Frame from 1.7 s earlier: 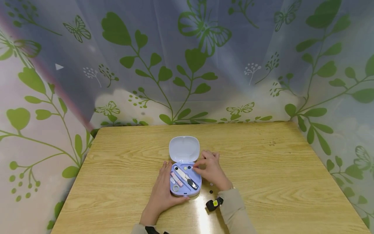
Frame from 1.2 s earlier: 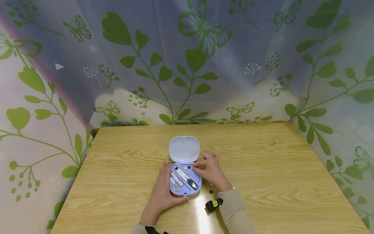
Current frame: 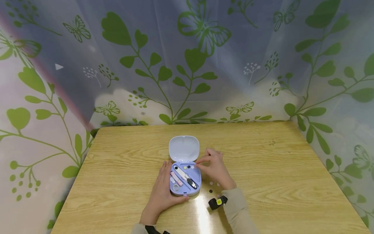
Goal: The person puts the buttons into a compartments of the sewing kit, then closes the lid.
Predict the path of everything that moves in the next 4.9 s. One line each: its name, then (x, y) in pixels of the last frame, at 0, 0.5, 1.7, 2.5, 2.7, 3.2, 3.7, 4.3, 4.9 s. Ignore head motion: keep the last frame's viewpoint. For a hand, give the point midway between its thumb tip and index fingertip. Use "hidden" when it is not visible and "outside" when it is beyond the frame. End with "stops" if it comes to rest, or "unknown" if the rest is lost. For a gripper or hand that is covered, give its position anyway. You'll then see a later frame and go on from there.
small white button: (211, 183) (211, 183) (211, 183) (212, 182) (211, 180) (206, 172) (194, 169) (190, 170) (190, 170)
right hand: (195, 162) (206, 163) (210, 180) (210, 179) (210, 178) (206, 170) (194, 167) (189, 168) (190, 167)

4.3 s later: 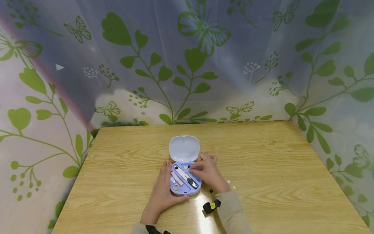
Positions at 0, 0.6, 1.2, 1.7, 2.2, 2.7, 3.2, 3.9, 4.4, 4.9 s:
right hand: (190, 168) (190, 167) (205, 167) (219, 170) (223, 171) (220, 174) (218, 178) stops

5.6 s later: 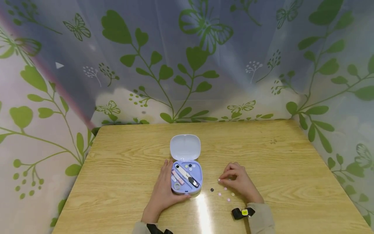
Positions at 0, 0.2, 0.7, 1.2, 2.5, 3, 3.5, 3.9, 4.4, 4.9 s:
small pinkish-white button: (219, 180) (219, 179) (212, 172) (202, 168) (194, 170) stops
right hand: (218, 178) (217, 176) (212, 171) (202, 166) (194, 168) (196, 166) (204, 165) (213, 165) (224, 169) (228, 176)

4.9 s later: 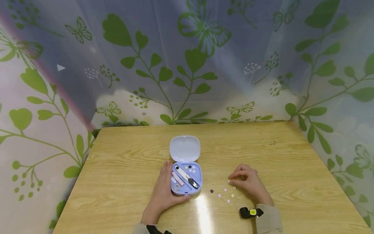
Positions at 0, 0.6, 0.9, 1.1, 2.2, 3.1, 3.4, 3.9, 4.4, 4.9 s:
small pinkish-white button: (229, 181) (228, 181) (228, 180) (229, 179) (229, 177) (215, 170) (207, 169) (198, 169) stops
right hand: (227, 177) (227, 178) (227, 177) (227, 177) (227, 175) (214, 167) (207, 167) (198, 167) stops

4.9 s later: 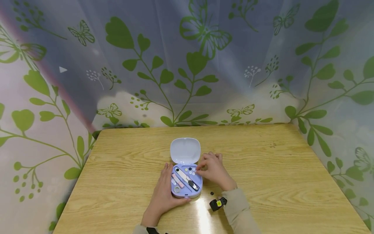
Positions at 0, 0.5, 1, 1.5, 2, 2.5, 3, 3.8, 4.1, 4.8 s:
small black button: (212, 193) (212, 193) (212, 193) (212, 193) (212, 193) (212, 192) (211, 192) (211, 190) (210, 188) (206, 179)
right hand: (196, 169) (198, 167) (204, 169) (210, 177) (210, 185) (209, 188) (209, 189) (209, 188) (209, 186) (205, 178)

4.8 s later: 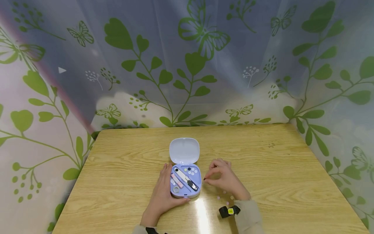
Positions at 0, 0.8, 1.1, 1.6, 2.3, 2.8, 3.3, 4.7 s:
small black button: (205, 179) (195, 176) stops
right hand: (204, 178) (196, 174) (195, 175) (194, 175) (198, 170) (209, 168) (224, 170) (231, 186)

